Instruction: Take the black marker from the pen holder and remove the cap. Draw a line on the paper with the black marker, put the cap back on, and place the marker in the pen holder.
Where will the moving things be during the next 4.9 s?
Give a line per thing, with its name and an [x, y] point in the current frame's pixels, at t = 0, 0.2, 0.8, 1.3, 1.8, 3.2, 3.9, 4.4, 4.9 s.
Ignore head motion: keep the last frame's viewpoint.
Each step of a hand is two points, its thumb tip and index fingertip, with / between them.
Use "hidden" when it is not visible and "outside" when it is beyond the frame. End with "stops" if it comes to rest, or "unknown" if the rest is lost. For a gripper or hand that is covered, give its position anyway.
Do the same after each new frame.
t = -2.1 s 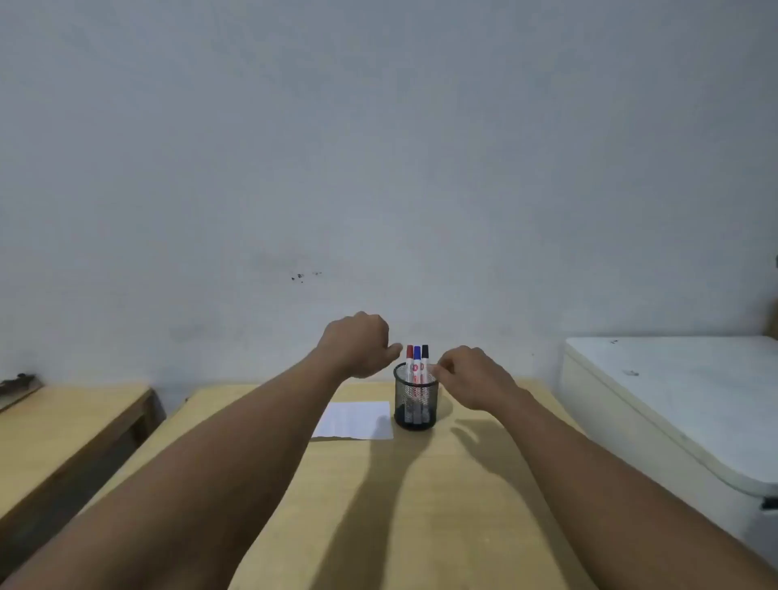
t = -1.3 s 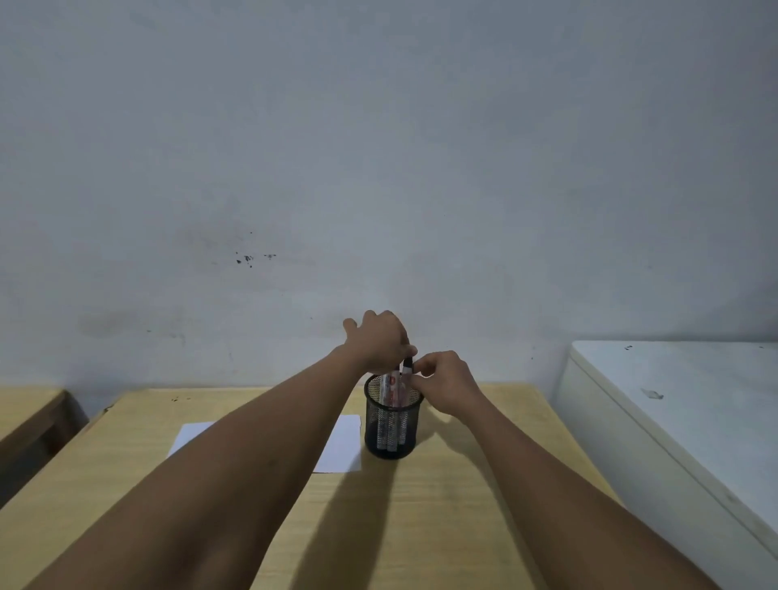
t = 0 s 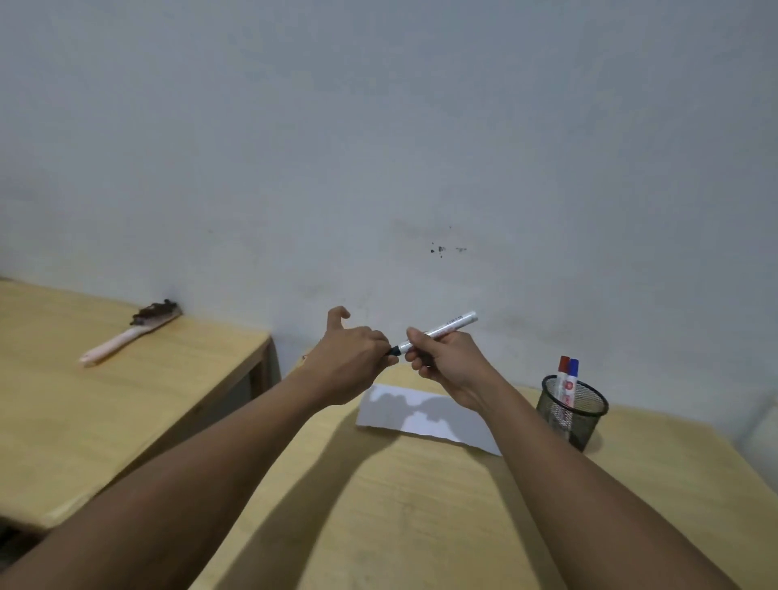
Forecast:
black marker: [434, 335] [427, 344] [423, 357] [418, 355] [402, 367] [397, 369] [474, 330] [654, 306] [701, 323]
black marker cap: [394, 352] [390, 359] [384, 374] [375, 404] [371, 411] [371, 414] [389, 385] [563, 326] [648, 321]
left hand: [393, 349]/[375, 361] [389, 357]/[372, 367] [386, 372]/[382, 398] [378, 404]/[379, 404] [372, 407]/[376, 411] [373, 413]/[378, 412] [395, 386]/[398, 383] [569, 331]/[567, 325] [667, 321]/[639, 321]
right hand: [408, 332]/[403, 349] [403, 341]/[398, 356] [408, 361]/[398, 361] [388, 358]/[394, 365] [374, 373]/[378, 377] [369, 374]/[375, 386] [446, 325]/[439, 335] [602, 303]/[590, 318] [676, 306]/[737, 321]

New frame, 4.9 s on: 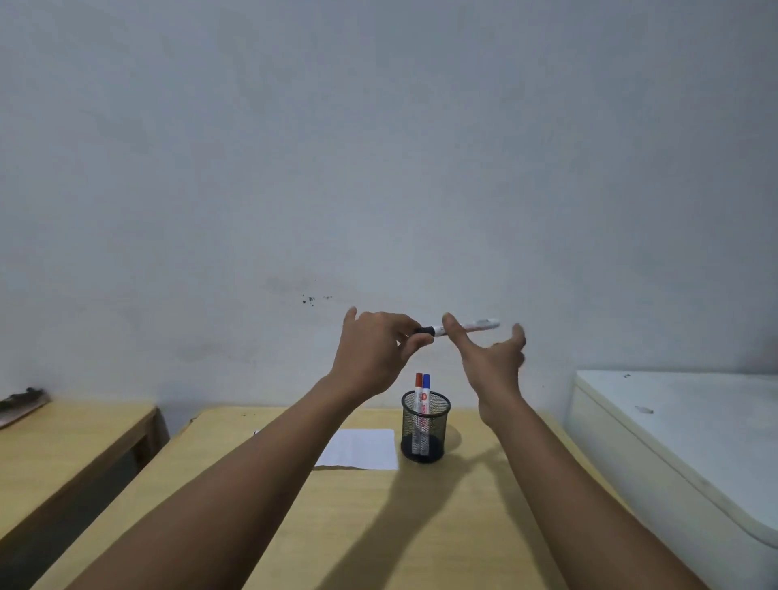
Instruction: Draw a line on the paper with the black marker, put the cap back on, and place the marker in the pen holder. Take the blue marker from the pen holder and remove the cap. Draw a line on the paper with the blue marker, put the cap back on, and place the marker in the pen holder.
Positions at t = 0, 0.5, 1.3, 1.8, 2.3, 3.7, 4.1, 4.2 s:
black marker: [459, 327] [437, 359] [435, 409] [428, 415] stops
blue marker: [424, 414] [424, 414] [426, 415] [431, 342] [445, 293] [307, 382] [282, 405] [288, 410]
black marker cap: [424, 331] [437, 326] [435, 379] [427, 379] stops
blue marker cap: [427, 381] [427, 381] [427, 381] [422, 311] [399, 299] [256, 442] [252, 458] [252, 459]
left hand: [432, 328]/[424, 332] [446, 318]/[435, 327] [428, 369]/[427, 376] [424, 299]/[429, 311] [398, 298]/[393, 300] [260, 434]/[256, 438] [256, 451]/[256, 454] [257, 453]/[255, 455]
right hand: [442, 318]/[497, 323] [436, 351]/[438, 347] [435, 385]/[436, 366] [428, 344]/[432, 343] [425, 283]/[424, 293] [277, 390]/[288, 395] [257, 414]/[260, 422] [262, 420]/[267, 430]

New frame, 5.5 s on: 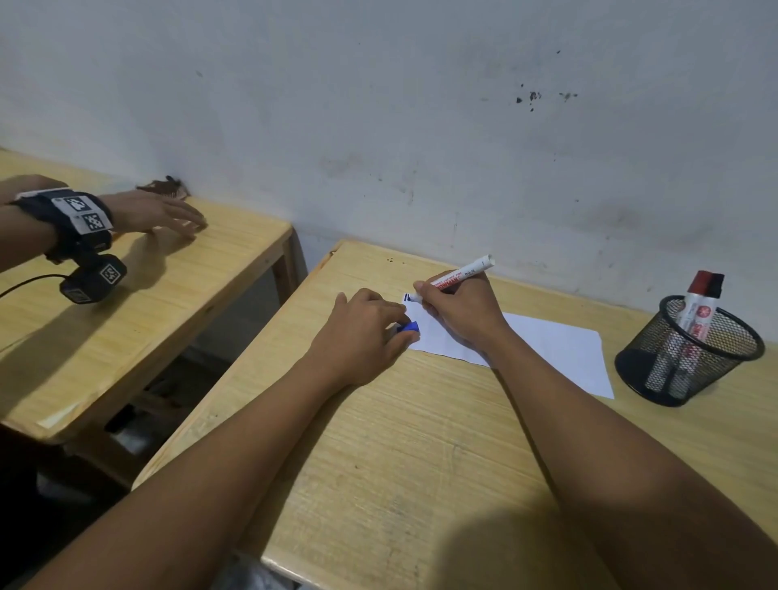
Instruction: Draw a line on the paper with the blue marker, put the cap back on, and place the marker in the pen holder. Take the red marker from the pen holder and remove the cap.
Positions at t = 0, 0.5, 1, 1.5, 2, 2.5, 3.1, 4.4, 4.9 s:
blue marker: [452, 279] [486, 256] [742, 166] outside outside outside [678, 339] stops
red marker: [678, 331] [678, 331] [678, 331] [678, 331] [678, 331] [678, 331] [678, 331] outside outside
blue marker cap: [410, 328] [408, 330] [535, 240] outside outside outside [692, 285] stops
red marker cap: [700, 282] [700, 282] [700, 282] [700, 282] [700, 282] [700, 282] [700, 282] outside outside
left hand: [417, 326]/[408, 320] [416, 329]/[407, 325] [558, 248]/[544, 240] outside outside outside [722, 269]/[711, 270] outside outside
right hand: [415, 284]/[422, 296] [449, 251]/[445, 263] [673, 151]/[649, 204] outside outside outside [752, 294]/[756, 279] outside outside

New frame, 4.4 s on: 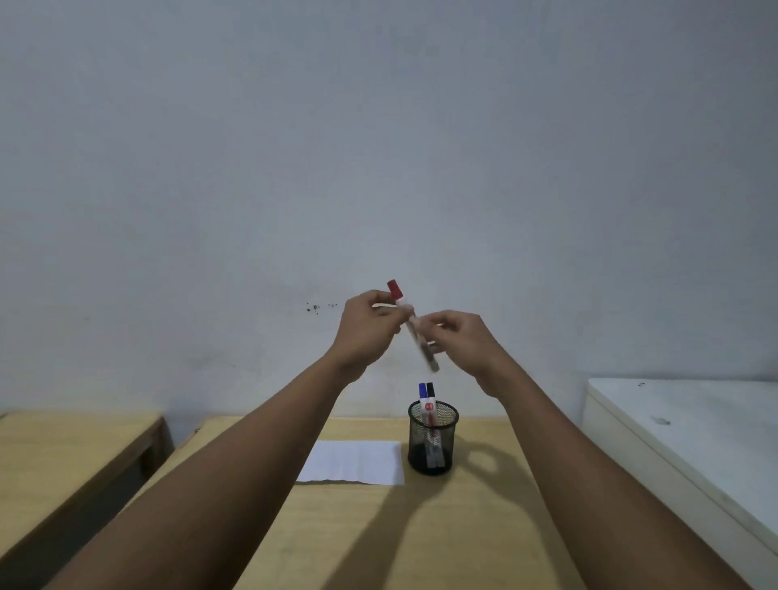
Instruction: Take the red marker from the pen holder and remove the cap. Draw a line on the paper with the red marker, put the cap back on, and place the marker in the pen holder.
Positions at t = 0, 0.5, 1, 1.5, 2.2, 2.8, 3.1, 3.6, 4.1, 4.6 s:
red marker: [415, 326] [420, 316] [358, 341] [308, 380] [298, 417] [294, 419] [295, 419] [316, 396] [378, 339] [471, 302]
red marker cap: [395, 288] [369, 321] [313, 358] [261, 410] [262, 467] [261, 467] [262, 467] [260, 468] [304, 381] [414, 325]
left hand: [411, 302]/[406, 303] [383, 326]/[374, 320] [308, 357]/[302, 366] [258, 408]/[251, 432] [258, 460]/[259, 461] [259, 460]/[260, 456] [261, 461]/[261, 457] [259, 462]/[260, 459] [307, 383]/[306, 381] [417, 329]/[416, 325]
right hand: [412, 318]/[416, 326] [386, 310]/[379, 329] [322, 345]/[322, 351] [281, 391]/[279, 395] [269, 428]/[275, 436] [267, 428]/[272, 441] [266, 432]/[273, 445] [285, 400]/[287, 406] [349, 343]/[347, 349] [429, 306]/[424, 321]

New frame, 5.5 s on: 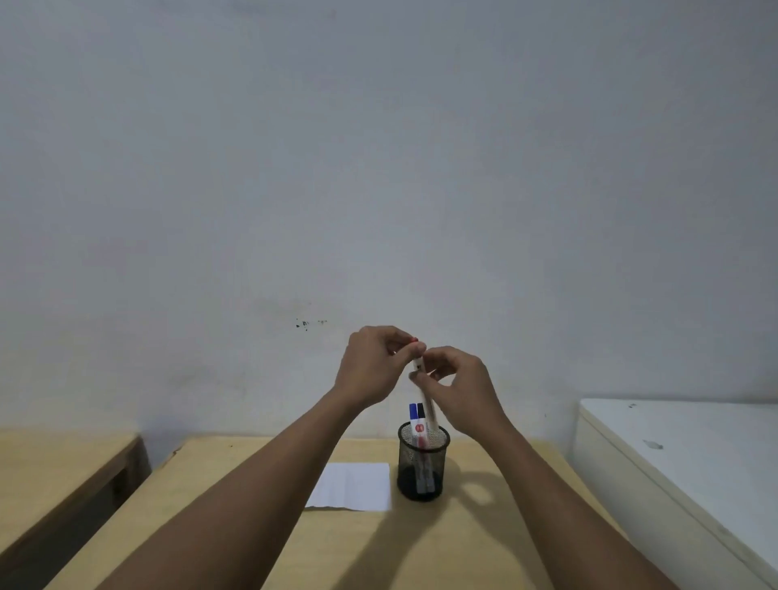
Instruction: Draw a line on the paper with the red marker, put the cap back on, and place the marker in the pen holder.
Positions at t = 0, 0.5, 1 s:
red marker: [424, 388] [436, 407] [433, 441]
red marker cap: [415, 344] [438, 376] [432, 406]
left hand: [421, 342]/[415, 340] [424, 434]/[404, 400] [424, 456]/[417, 411]
right hand: [413, 371]/[415, 362] [433, 392]/[436, 362] [432, 404]/[432, 395]

